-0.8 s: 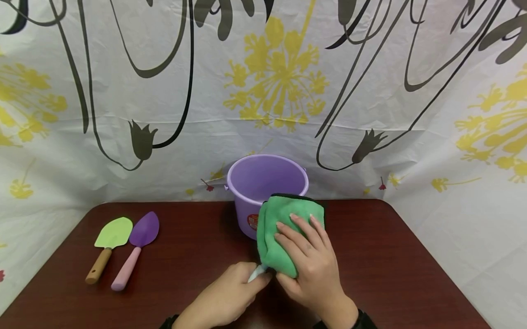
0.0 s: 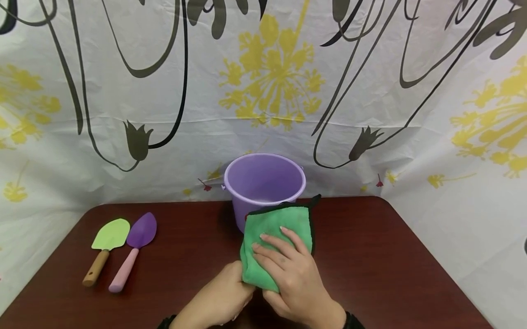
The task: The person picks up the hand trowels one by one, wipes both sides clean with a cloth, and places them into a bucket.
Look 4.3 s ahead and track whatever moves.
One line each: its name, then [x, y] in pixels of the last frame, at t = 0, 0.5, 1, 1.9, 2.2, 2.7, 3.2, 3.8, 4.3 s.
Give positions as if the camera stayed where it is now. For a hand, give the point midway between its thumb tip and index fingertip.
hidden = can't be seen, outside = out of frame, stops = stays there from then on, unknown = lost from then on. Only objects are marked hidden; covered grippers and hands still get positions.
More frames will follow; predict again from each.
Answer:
green cloth with black trim: [277, 241] [281, 238] [285, 234] [296, 227] [293, 225] [288, 230] [275, 238] [278, 237] [281, 236]
light blue trowel: hidden hidden hidden [274, 261] [274, 260] [264, 264] [246, 273] [249, 270] [253, 270]
left hand: [262, 286] [264, 287] [271, 284] [270, 289] [271, 288] [265, 283] [265, 278] [268, 275] [268, 279]
right hand: [262, 269] [262, 270] [272, 258] [301, 241] [304, 238] [284, 252] [274, 269] [279, 275] [281, 271]

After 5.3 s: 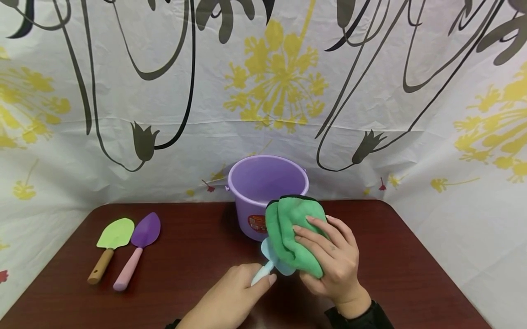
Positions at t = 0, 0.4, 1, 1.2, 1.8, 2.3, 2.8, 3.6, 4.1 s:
green cloth with black trim: [295, 232] [294, 231] [280, 244] [280, 246] [281, 245] [286, 241] [296, 234] [336, 236] [353, 231]
light blue trowel: [273, 261] [272, 262] hidden hidden hidden hidden [271, 268] [275, 250] [254, 227]
left hand: [272, 287] [271, 287] [273, 279] [271, 280] [270, 281] [275, 281] [273, 288] [268, 281] [247, 257]
right hand: [302, 251] [299, 249] [268, 272] [269, 274] [269, 273] [278, 269] [294, 255] [362, 237] [383, 233]

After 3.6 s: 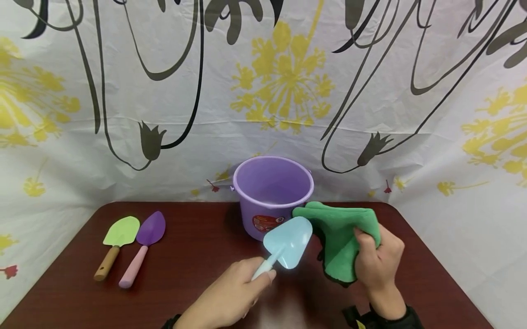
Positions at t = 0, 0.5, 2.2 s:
green cloth with black trim: [342, 238] [359, 233] hidden
light blue trowel: [281, 250] [259, 227] [269, 182]
left hand: [274, 281] [252, 257] [256, 185]
right hand: [368, 239] [389, 235] unknown

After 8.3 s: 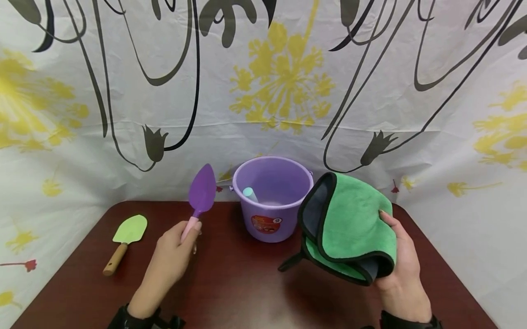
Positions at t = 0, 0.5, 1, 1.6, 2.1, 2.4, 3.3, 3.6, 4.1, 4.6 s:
green cloth with black trim: hidden [331, 224] [300, 226] [284, 238] [293, 241] [294, 239] [321, 222] [308, 227] [287, 239] [303, 230]
purple trowel with pink handle: [197, 211] [227, 205] [254, 209] [264, 220] [268, 224] [268, 227] [268, 229] [269, 230] [272, 235] [279, 244]
left hand: [201, 231] [227, 229] [248, 231] [252, 242] [257, 247] [259, 249] [257, 251] [258, 253] [257, 259] [266, 264]

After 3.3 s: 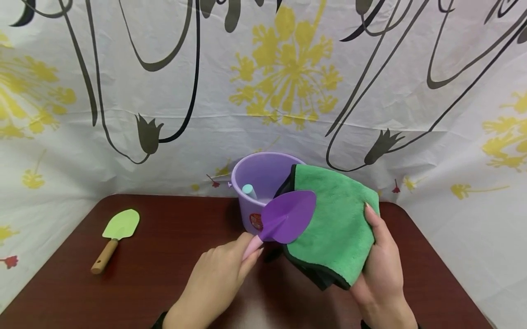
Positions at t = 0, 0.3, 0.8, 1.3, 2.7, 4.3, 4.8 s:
green cloth with black trim: [329, 225] [315, 231] [292, 243] [310, 233] [299, 235] hidden [297, 236]
purple trowel with pink handle: [271, 230] [272, 232] [276, 237] [283, 247] [283, 251] stops
left hand: [259, 254] [260, 256] [258, 262] [268, 267] [268, 270] [269, 275] [268, 277]
right hand: [362, 201] [347, 203] [317, 213] [341, 202] [337, 210] unknown

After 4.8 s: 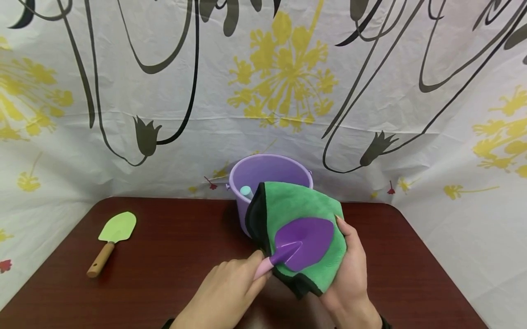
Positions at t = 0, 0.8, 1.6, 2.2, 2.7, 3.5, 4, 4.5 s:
green cloth with black trim: [295, 236] [319, 227] [313, 229] [310, 229] [309, 229] [287, 238] [292, 239] [304, 232]
right hand: [330, 212] [356, 211] [343, 214] [341, 214] [341, 212] [316, 219] [324, 215] [338, 212]

